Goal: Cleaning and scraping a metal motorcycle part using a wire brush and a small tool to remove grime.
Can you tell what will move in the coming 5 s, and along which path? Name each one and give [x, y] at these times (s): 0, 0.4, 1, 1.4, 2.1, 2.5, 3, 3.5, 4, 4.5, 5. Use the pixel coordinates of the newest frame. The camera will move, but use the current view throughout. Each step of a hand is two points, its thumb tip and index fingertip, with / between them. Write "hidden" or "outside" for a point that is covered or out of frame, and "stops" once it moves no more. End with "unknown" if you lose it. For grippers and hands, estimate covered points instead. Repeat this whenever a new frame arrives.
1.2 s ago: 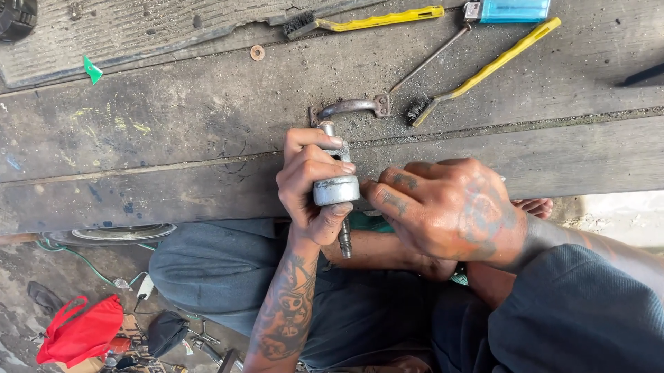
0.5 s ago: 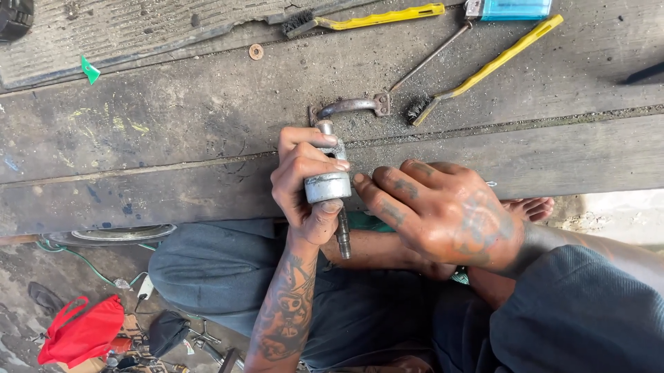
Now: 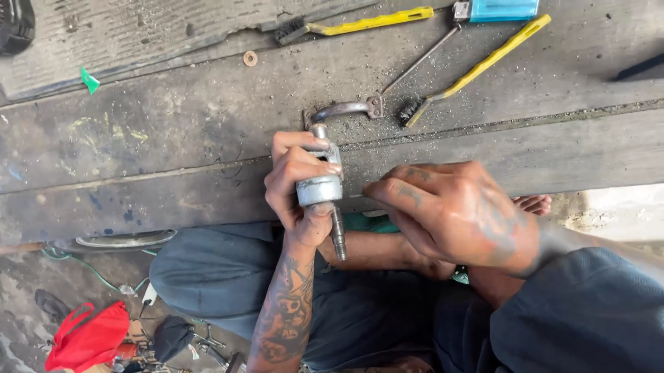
silver metal motorcycle part with shaft: [321, 189] [322, 188] [335, 192] [334, 191] [331, 194] [327, 197] [317, 195] [314, 194] [315, 195] [319, 195] [295, 195]
small thin metal scraper: [358, 196] [352, 188] [356, 216] [361, 189] [381, 186] [366, 190] [348, 195] [366, 204] [345, 193] [347, 191] [373, 217]
left hand: [323, 208]/[334, 176] [324, 209]/[336, 176] [348, 213]/[348, 181] [341, 210]/[345, 178] [337, 218]/[345, 181] [333, 220]/[343, 184] [320, 221]/[333, 183] [314, 217]/[331, 181] [319, 217]/[333, 183] [321, 217]/[335, 182] [263, 217]/[291, 190]
right hand: [388, 201]/[370, 194] [385, 195]/[367, 190] [383, 239]/[389, 240] [388, 197]/[371, 189] [409, 188]/[393, 184] [388, 206]/[376, 201] [382, 196]/[363, 194] [389, 212]/[381, 202] [385, 192]/[362, 195] [380, 191]/[359, 193] [397, 221]/[387, 219]

